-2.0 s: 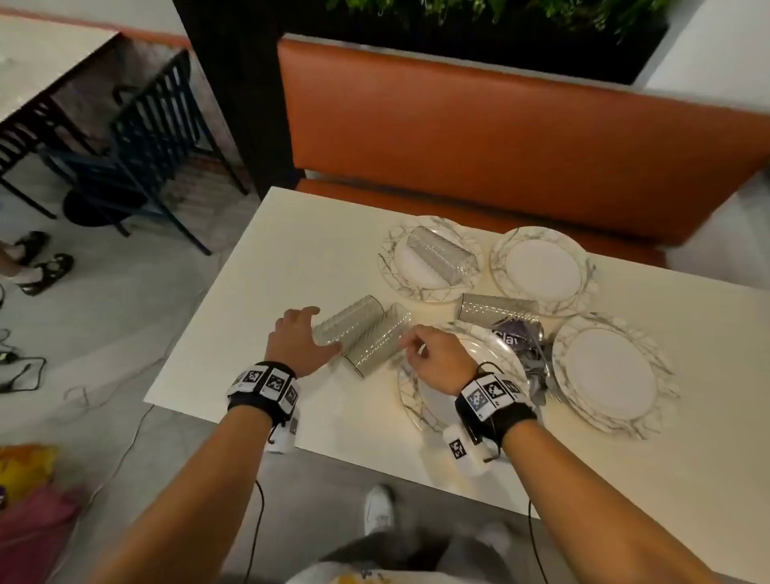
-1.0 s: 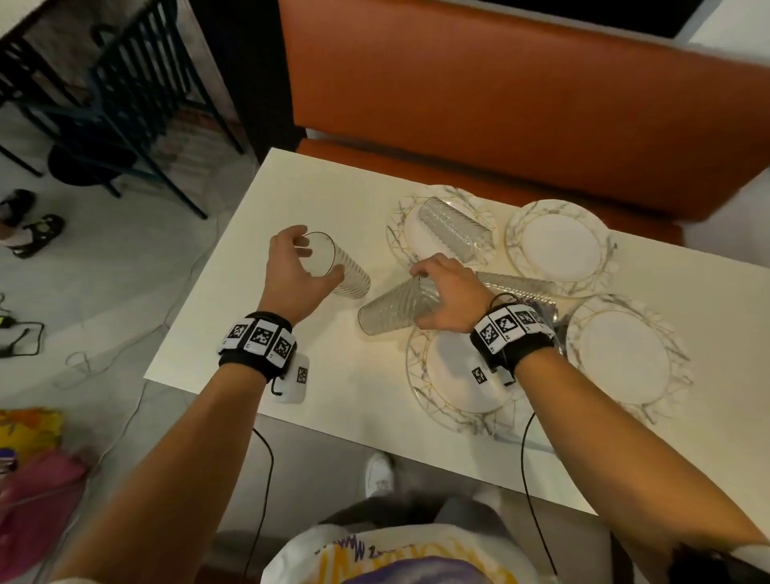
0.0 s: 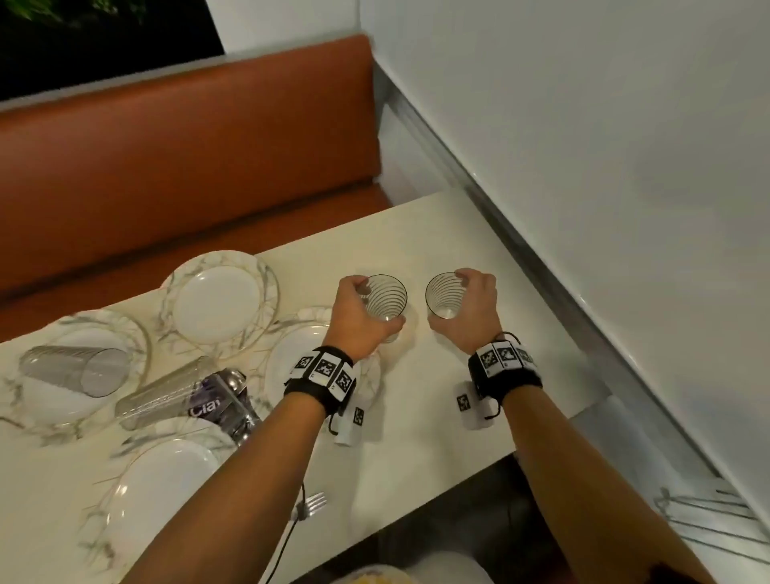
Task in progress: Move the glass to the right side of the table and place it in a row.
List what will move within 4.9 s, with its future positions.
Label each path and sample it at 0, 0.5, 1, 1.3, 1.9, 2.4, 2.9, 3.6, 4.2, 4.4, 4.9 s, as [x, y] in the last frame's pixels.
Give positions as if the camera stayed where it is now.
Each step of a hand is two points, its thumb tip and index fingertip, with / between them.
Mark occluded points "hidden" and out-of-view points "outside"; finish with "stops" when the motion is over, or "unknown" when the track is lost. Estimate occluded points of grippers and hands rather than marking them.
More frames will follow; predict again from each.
ribbed clear glass: [384, 301] [421, 247] [431, 228] stops
ribbed clear glass: [445, 297] [466, 239] [472, 213] stops
ribbed clear glass: [75, 368] [75, 368] [75, 368] [75, 368] [75, 368] [75, 368] [84, 370] [105, 347] [337, 291] [395, 285] [431, 294]
ribbed clear glass: [166, 393] [166, 393] [166, 393] [166, 393] [166, 393] [157, 397] [157, 401] [187, 357] [411, 298] [456, 292] [479, 295]
left hand: [404, 320]/[365, 282] [443, 259]/[405, 229] [452, 240]/[416, 214] [459, 244]/[412, 213] [314, 333]/[318, 327] [72, 420]/[82, 399] [35, 418]/[40, 352] [97, 376]/[70, 335] [352, 312]/[314, 282] [417, 307]/[379, 281] [454, 314]/[414, 288]
right hand: [428, 321]/[456, 277] [448, 255]/[480, 233] [454, 232]/[478, 211] [452, 242]/[479, 221] [371, 325]/[361, 316] [166, 412]/[152, 364] [183, 402]/[154, 373] [191, 362]/[203, 327] [388, 315]/[416, 271] [439, 316]/[464, 270] [463, 321]/[509, 273]

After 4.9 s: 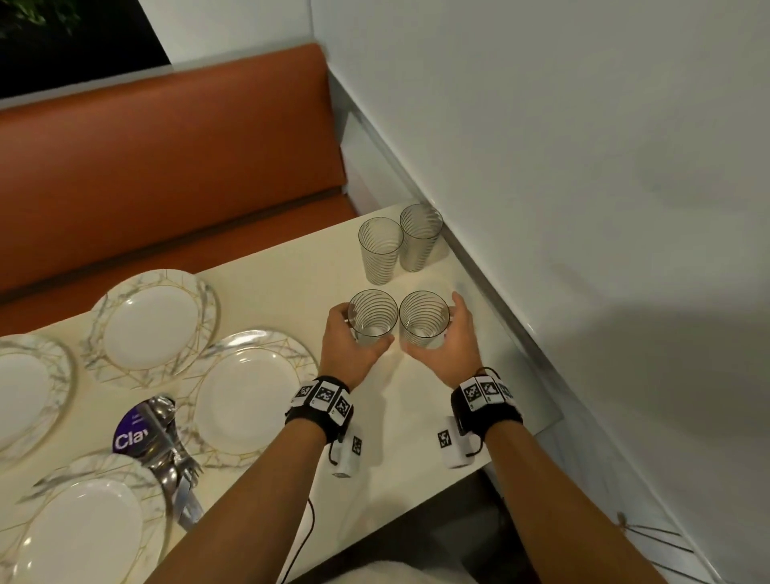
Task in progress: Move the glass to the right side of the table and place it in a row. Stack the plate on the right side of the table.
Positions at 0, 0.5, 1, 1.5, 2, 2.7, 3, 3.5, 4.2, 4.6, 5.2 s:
ribbed clear glass: [373, 315] [377, 312] [394, 284] [403, 287] stops
ribbed clear glass: [423, 317] [428, 307] [440, 272] stops
white marble-rimmed plate: [245, 399] [245, 399] [245, 399] [245, 399] [245, 399] [234, 387] [136, 386] [46, 439] [21, 435] [43, 435] hidden
white marble-rimmed plate: [150, 326] [150, 326] [150, 326] [150, 326] [150, 326] [150, 326] [150, 326] [156, 325] [191, 292] [148, 351] [32, 429]
left hand: [392, 338]/[354, 310] [391, 336]/[359, 316] [408, 307]/[375, 294] [407, 316]/[371, 294] [258, 380]/[259, 372] [88, 440]/[94, 431] [36, 410]/[92, 417] outside outside outside outside
right hand: [403, 345]/[453, 294] [413, 333]/[440, 310] [422, 298]/[448, 278] [426, 304]/[453, 277] [348, 367]/[344, 356] [295, 344]/[296, 334] [211, 332]/[203, 326] [190, 326]/[201, 308] [225, 271]/[227, 260] [173, 306]/[165, 300] [76, 383]/[79, 363]

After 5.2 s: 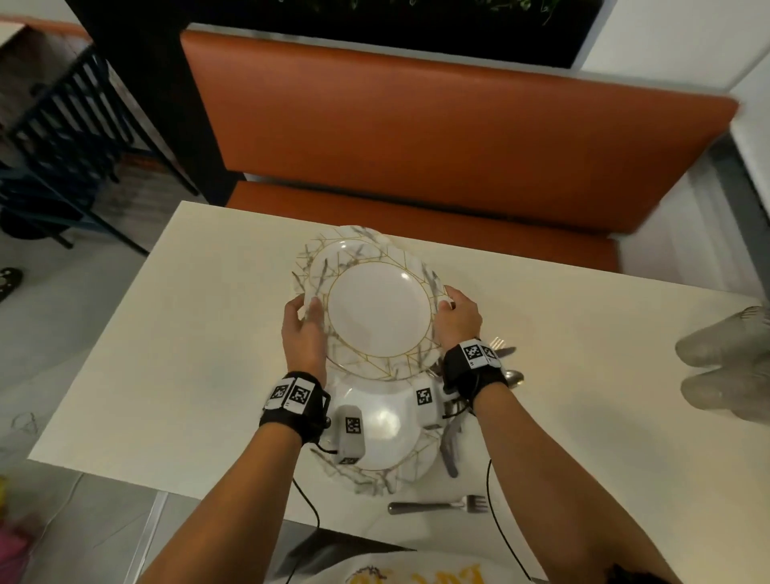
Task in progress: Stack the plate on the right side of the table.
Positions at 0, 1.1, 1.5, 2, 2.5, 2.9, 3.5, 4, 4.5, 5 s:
white marble-rimmed plate: [378, 309] [270, 278] [308, 291] hidden hidden hidden hidden hidden hidden hidden
white marble-rimmed plate: [340, 250] [383, 269] [401, 274] [355, 307] [367, 303] [366, 322] [304, 364] [265, 328] [304, 345] hidden
white marble-rimmed plate: [378, 424] [378, 424] [378, 424] [378, 424] [378, 424] [378, 424] [376, 422] [391, 400] [380, 377] [335, 380]
left hand: [317, 299]/[314, 295] [211, 266]/[191, 245] [249, 268]/[240, 247] [272, 282]/[270, 282] [308, 304]/[283, 275] [316, 319]/[284, 309] [259, 376]/[218, 362] [210, 343]/[166, 318] [253, 346]/[238, 317] [277, 345]/[273, 320]
right hand: [449, 301]/[447, 285] [421, 261]/[424, 254] [444, 241]/[433, 228] [404, 288]/[404, 277] [423, 300]/[429, 282] [425, 324]/[435, 298] [413, 394]/[426, 372] [434, 358]/[430, 355] [451, 356]/[444, 346] [418, 370]/[426, 352]

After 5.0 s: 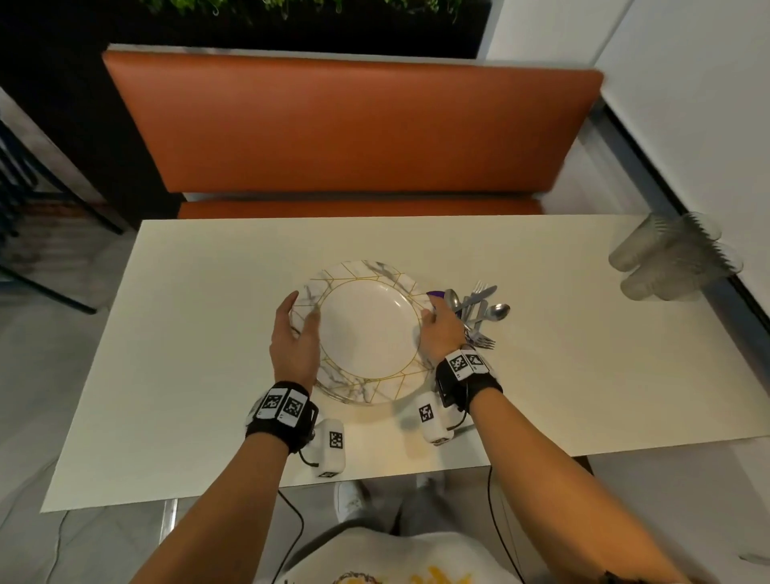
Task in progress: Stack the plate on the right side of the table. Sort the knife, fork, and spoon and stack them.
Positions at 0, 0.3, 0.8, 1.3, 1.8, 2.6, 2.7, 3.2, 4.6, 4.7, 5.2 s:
white marble-rimmed plate: [367, 331] [404, 328] [551, 344] [616, 356] [659, 348] [668, 348] stops
silver table knife: hidden hidden hidden hidden hidden hidden hidden [461, 372] [431, 363] [421, 356] [408, 342]
silver fork: [472, 428] [472, 428] [472, 428] hidden hidden hidden hidden [485, 420] [502, 355] stops
left hand: [310, 309]/[297, 291] [361, 316]/[338, 295] [516, 321]/[495, 299] [588, 337]/[567, 322] [613, 338]/[598, 323] [551, 326]/[559, 324] [527, 328]/[531, 325] [454, 371]/[451, 361] [421, 339]/[406, 349] [412, 338]/[396, 347] [410, 340]/[403, 350]
right hand: [432, 310]/[432, 297] [450, 314]/[462, 296] [589, 347]/[606, 336] [654, 364]/[671, 356] [698, 361]/[715, 352] [637, 346]/[641, 328] [601, 345]/[596, 330] [493, 423]/[493, 393] [454, 347]/[444, 340] [456, 345]/[450, 342] [445, 349]/[440, 344]

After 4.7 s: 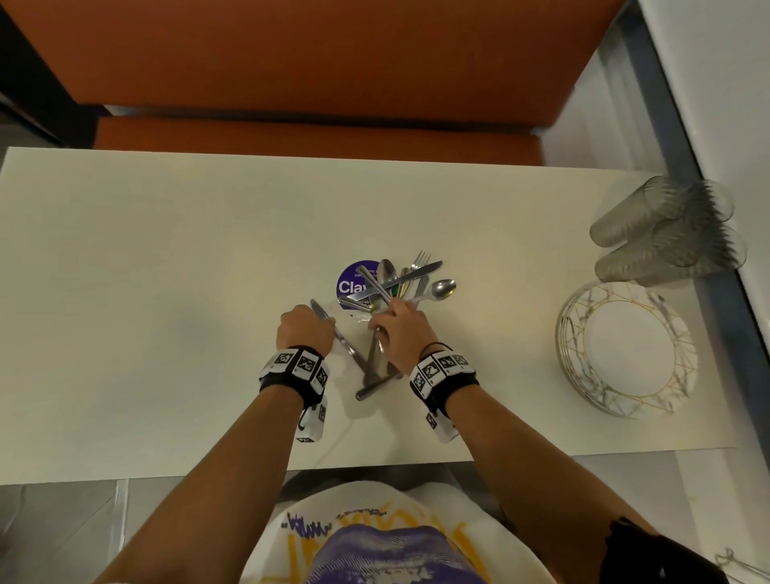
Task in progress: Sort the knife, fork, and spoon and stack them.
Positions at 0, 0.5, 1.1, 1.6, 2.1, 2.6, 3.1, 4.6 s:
silver table knife: [342, 338] [323, 324] [320, 328] [308, 342] [313, 330] [350, 304] [365, 288] [401, 244]
silver table knife: [399, 279] [399, 279] [399, 279] [399, 279] [399, 279] [399, 279] [407, 278] [406, 228]
left hand: [331, 317]/[314, 326] [326, 322]/[317, 333] [315, 331]/[311, 331] [290, 354]/[293, 345] [298, 342]/[301, 341] [358, 311]/[354, 319] [374, 297]/[371, 303] [393, 250]/[415, 253]
right hand: [377, 332]/[373, 327] [362, 337]/[360, 329] [335, 337]/[332, 319] [323, 330]/[317, 312] [325, 321]/[324, 318] [429, 297]/[417, 297] [425, 269]/[437, 255] [419, 194]/[416, 222]

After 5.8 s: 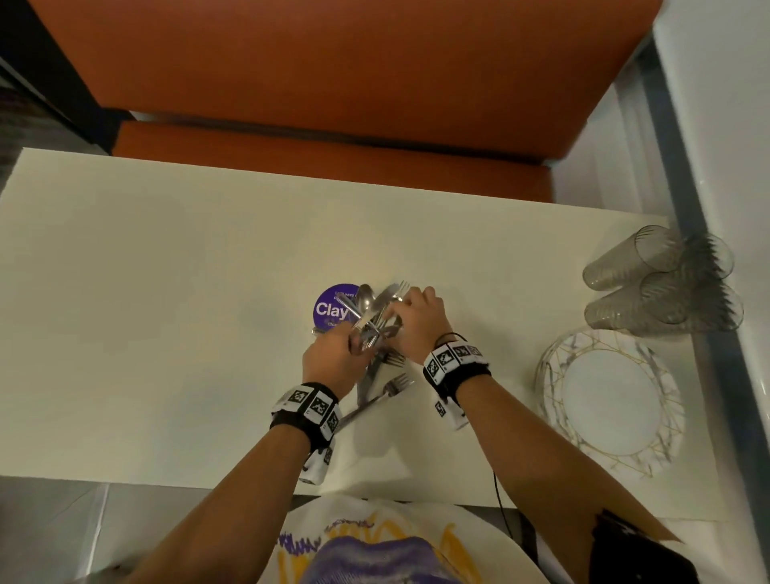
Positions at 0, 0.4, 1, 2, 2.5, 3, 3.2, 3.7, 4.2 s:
silver table knife: [367, 321] [380, 336] [382, 337] [384, 341] [336, 323] [277, 301] [254, 287] [206, 264] [293, 306]
silver table knife: hidden hidden hidden [407, 351] [407, 355] [334, 354] [305, 342] [294, 321] [317, 307]
silver spoon: hidden hidden hidden hidden [416, 324] [420, 347] stops
left hand: [375, 342]/[356, 348] [383, 358]/[367, 352] [378, 367]/[371, 363] [372, 375]/[370, 372] [336, 359]/[323, 366] [294, 353]/[267, 347] [284, 330]/[250, 334] [253, 300]/[223, 306] [294, 318]/[310, 335]
right hand: [383, 339]/[389, 319] [399, 344]/[403, 328] [405, 341]/[403, 336] [427, 342]/[427, 341] [430, 344]/[430, 342] [362, 324]/[356, 318] [322, 348]/[321, 342] [316, 338]/[315, 323] [314, 313]/[313, 310]

